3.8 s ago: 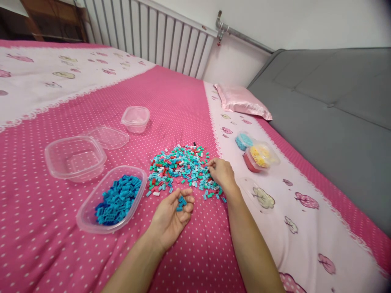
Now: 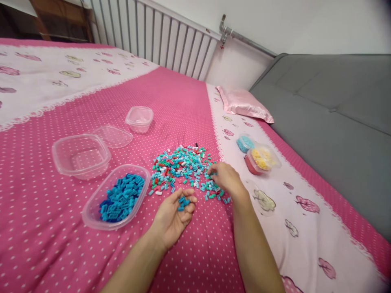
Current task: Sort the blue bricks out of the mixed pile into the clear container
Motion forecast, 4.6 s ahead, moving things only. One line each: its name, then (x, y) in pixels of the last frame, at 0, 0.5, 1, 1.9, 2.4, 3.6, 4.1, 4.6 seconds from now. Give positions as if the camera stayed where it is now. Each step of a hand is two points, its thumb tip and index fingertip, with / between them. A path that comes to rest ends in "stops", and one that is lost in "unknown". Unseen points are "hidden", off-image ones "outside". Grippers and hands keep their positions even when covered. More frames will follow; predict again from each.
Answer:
right hand: (214, 177)/(207, 174) (229, 173)/(224, 170) (220, 174)/(212, 174) (212, 166)/(212, 165) (202, 173)/(197, 170) (202, 181)/(202, 182) (199, 166)/(194, 158) (200, 168)/(197, 163)

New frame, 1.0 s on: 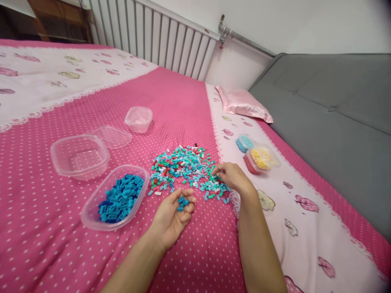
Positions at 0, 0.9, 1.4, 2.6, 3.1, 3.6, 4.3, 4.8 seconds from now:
right hand: (219, 174)/(212, 174) (211, 166)/(211, 165) (201, 173)/(196, 170) (201, 181)/(201, 182) (198, 166)/(193, 158) (199, 168)/(196, 163) (199, 168)/(197, 164) (197, 169)/(195, 166)

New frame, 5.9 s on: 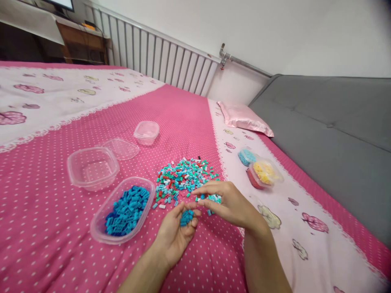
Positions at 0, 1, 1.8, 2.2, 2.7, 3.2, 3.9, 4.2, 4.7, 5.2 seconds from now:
right hand: (199, 202)/(190, 197) (220, 182)/(212, 183) (217, 177)/(210, 177) (211, 179)/(207, 176) (212, 179)/(207, 177) (222, 176)/(218, 172) (211, 187)/(203, 183) (202, 185)/(197, 182) (207, 187)/(204, 187) (213, 184)/(210, 182)

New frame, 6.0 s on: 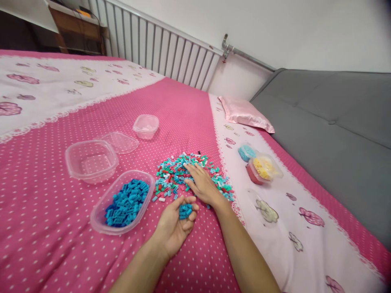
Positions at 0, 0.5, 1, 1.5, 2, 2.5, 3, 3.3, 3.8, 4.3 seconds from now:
right hand: (186, 180)/(185, 166) (212, 185)/(204, 187) (206, 176)/(200, 172) (195, 176)/(189, 175) (205, 173)/(201, 172) (203, 182)/(195, 174) (204, 175)/(199, 172) (200, 172)/(198, 171) (200, 174)/(198, 173) (199, 173)/(194, 169)

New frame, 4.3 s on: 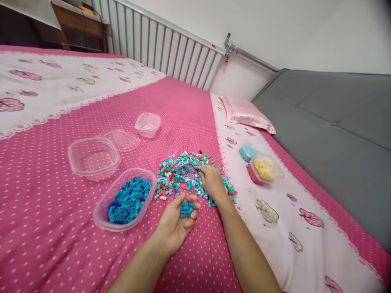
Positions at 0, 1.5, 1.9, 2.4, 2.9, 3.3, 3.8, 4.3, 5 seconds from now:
right hand: (201, 172)/(195, 168) (206, 183)/(196, 177) (202, 182)/(196, 181) (200, 184)/(198, 186) (204, 182)/(204, 181) (202, 181)/(198, 180) (197, 185)/(193, 181) (203, 182)/(199, 178) (194, 188)/(190, 182)

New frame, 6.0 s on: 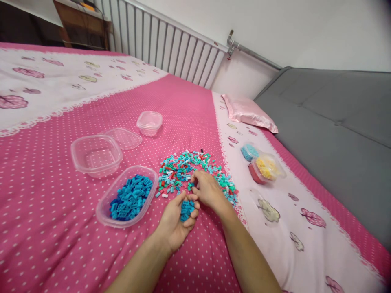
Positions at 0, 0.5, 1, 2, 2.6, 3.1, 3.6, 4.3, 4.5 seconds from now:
handful of blue bricks: (187, 210) (187, 210) (187, 210) (186, 209) (188, 208) (154, 198) hidden hidden hidden
left hand: (187, 194)/(195, 198) (187, 194)/(195, 198) (186, 193)/(195, 198) (188, 194)/(194, 197) (190, 190)/(195, 198) (156, 163)/(160, 185) (152, 170)/(150, 171) (195, 200)/(194, 191) (196, 209)/(197, 194)
right hand: (197, 188)/(191, 184) (196, 186)/(188, 182) (199, 185)/(195, 182) (196, 195)/(193, 192) (225, 180)/(226, 175) (231, 190)/(231, 185) (232, 190)/(231, 186) (216, 188)/(236, 181) (213, 189)/(229, 177)

